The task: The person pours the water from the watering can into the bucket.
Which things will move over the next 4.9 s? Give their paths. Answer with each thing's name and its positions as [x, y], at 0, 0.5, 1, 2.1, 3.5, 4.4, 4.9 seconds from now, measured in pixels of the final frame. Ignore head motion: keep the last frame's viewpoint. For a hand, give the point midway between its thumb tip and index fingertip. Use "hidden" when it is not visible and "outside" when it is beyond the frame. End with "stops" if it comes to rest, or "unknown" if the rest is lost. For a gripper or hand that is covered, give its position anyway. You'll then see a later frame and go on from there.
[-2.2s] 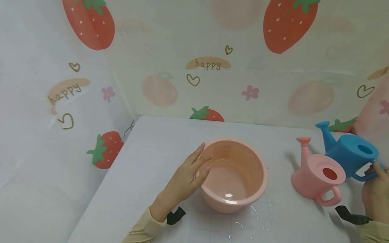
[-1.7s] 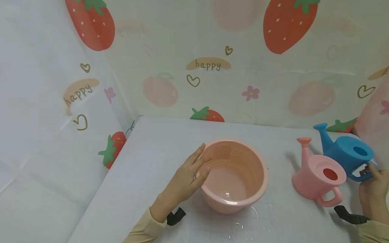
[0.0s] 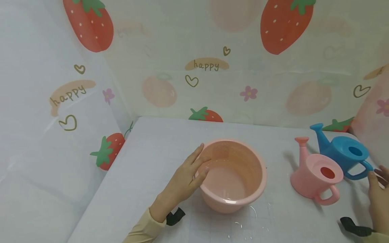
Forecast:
pink watering can: [316, 176] [316, 176] [316, 176] [316, 176] [315, 176] [319, 175] [326, 173]
right hand: [365, 167] [365, 170] [360, 171] [330, 176] [319, 185] [322, 182] [332, 181]

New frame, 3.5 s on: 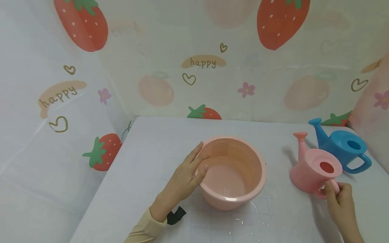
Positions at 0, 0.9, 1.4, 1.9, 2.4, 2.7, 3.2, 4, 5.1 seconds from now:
pink watering can: [315, 171] [318, 171] [325, 168] [330, 161] [329, 157] [327, 157] [322, 157] [312, 164] [303, 176]
right hand: [318, 180] [322, 177] [332, 177] [338, 169] [341, 163] [340, 163] [338, 162] [328, 167] [319, 174]

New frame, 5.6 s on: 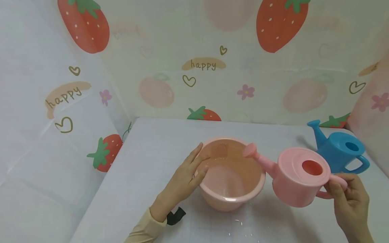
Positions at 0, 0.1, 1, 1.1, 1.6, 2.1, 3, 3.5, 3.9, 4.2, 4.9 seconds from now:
pink watering can: [301, 177] [301, 177] [300, 173] [301, 173] [301, 172] [301, 171] [301, 169] [300, 168] [300, 168] [299, 167] [297, 166]
right hand: [318, 173] [317, 172] [316, 167] [316, 166] [317, 165] [316, 162] [316, 159] [315, 158] [314, 156] [313, 156] [311, 154]

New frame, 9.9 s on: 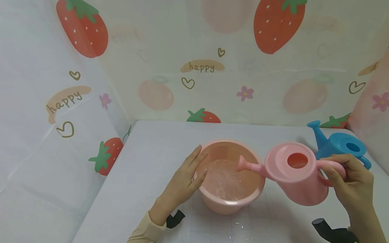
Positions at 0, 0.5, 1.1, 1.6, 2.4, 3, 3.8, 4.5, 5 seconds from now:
right hand: [309, 157] [309, 157] [309, 157] [308, 157] [308, 156] [307, 154] [306, 153] stops

